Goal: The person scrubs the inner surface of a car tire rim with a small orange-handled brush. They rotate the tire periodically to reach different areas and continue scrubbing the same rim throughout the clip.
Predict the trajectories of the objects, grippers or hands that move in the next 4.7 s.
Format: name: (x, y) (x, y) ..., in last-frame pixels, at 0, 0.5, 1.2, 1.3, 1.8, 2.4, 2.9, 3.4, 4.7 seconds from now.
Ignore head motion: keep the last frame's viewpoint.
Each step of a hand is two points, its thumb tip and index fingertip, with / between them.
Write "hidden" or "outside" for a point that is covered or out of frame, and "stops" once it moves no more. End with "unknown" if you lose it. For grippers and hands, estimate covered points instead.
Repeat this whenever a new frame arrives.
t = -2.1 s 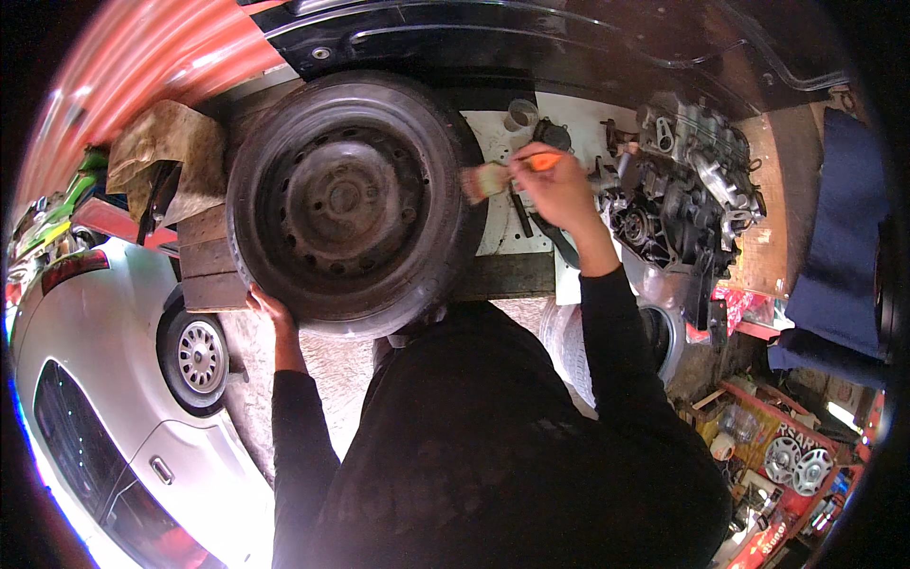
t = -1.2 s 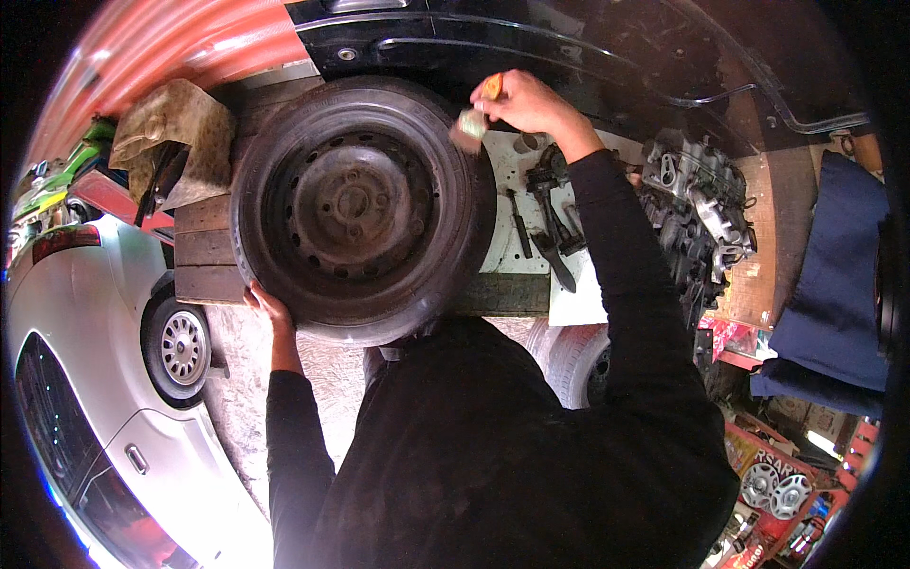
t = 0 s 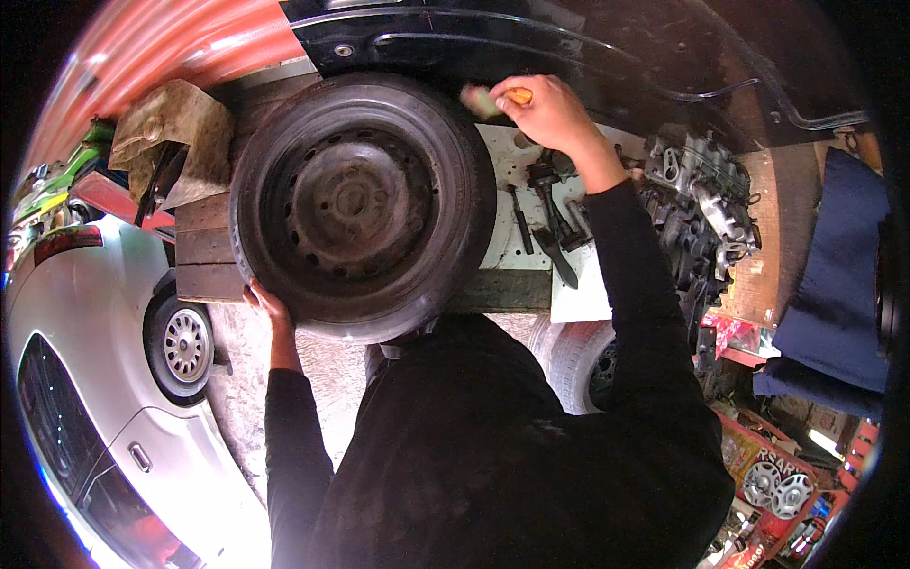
orange-handled brush: (496, 100) (442, 80) (458, 89) (487, 69) (443, 73) (451, 60) (417, 61) (383, 67) (289, 100)
left hand: (248, 278)/(249, 278) (249, 279)/(248, 278) (252, 279)/(250, 279) (253, 279)/(251, 279) (252, 281)/(249, 282) (256, 281)/(251, 283) (259, 283)/(253, 285) (270, 279)/(258, 285) (297, 278)/(275, 278)
right hand: (499, 106)/(495, 99) (451, 75)/(447, 72) (469, 70)/(466, 70) (480, 65)/(479, 64) (452, 59)/(452, 63) (462, 48)/(461, 53) (422, 46)/(420, 52) (392, 47)/(394, 52) (286, 115)/(287, 115)

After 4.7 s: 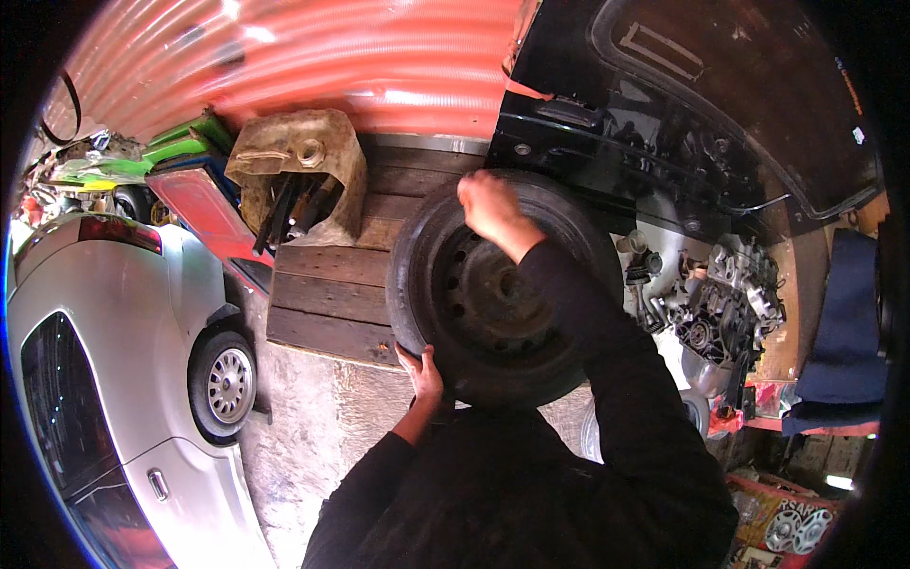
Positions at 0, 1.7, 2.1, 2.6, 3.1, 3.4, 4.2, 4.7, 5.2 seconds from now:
orange-handled brush: (468, 179) (427, 243) (451, 258) (408, 278) (444, 200) (437, 187) (467, 231) (419, 306) (426, 302)
left hand: (428, 347)/(391, 344) (449, 362)/(396, 346) (451, 363)/(390, 338) (452, 361)/(393, 341) (454, 363)/(394, 341) (451, 361)/(393, 343) (449, 362)/(395, 347) (450, 364)/(392, 344) (453, 369)/(388, 342)
right hand: (464, 193)/(463, 193) (428, 238)/(426, 237) (447, 258)/(448, 255) (416, 277)/(413, 274) (442, 196)/(440, 192) (432, 174)/(439, 172) (464, 237)/(465, 234) (427, 301)/(426, 298) (430, 295)/(427, 288)

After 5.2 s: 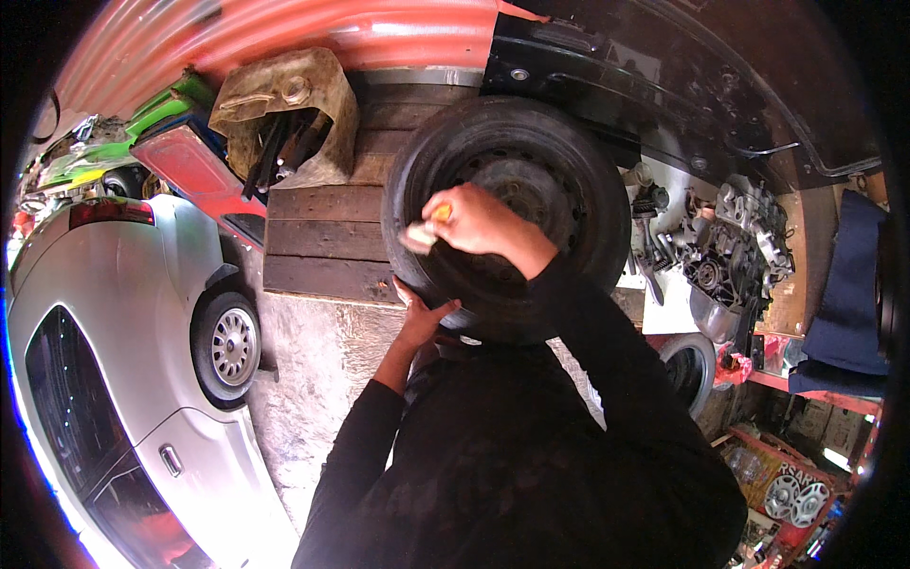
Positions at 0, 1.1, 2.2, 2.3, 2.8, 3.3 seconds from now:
orange-handled brush: (428, 228) (473, 231) (556, 259) (570, 240) (556, 245) (558, 249)
left hand: (458, 302)/(391, 277) (440, 297)/(383, 273) (430, 298)/(383, 269) stops
right hand: (431, 220)/(428, 213) (468, 233)/(469, 231) (563, 263)/(550, 261) (570, 250)/(559, 246) (559, 239)/(554, 237) (563, 237)/(553, 235)

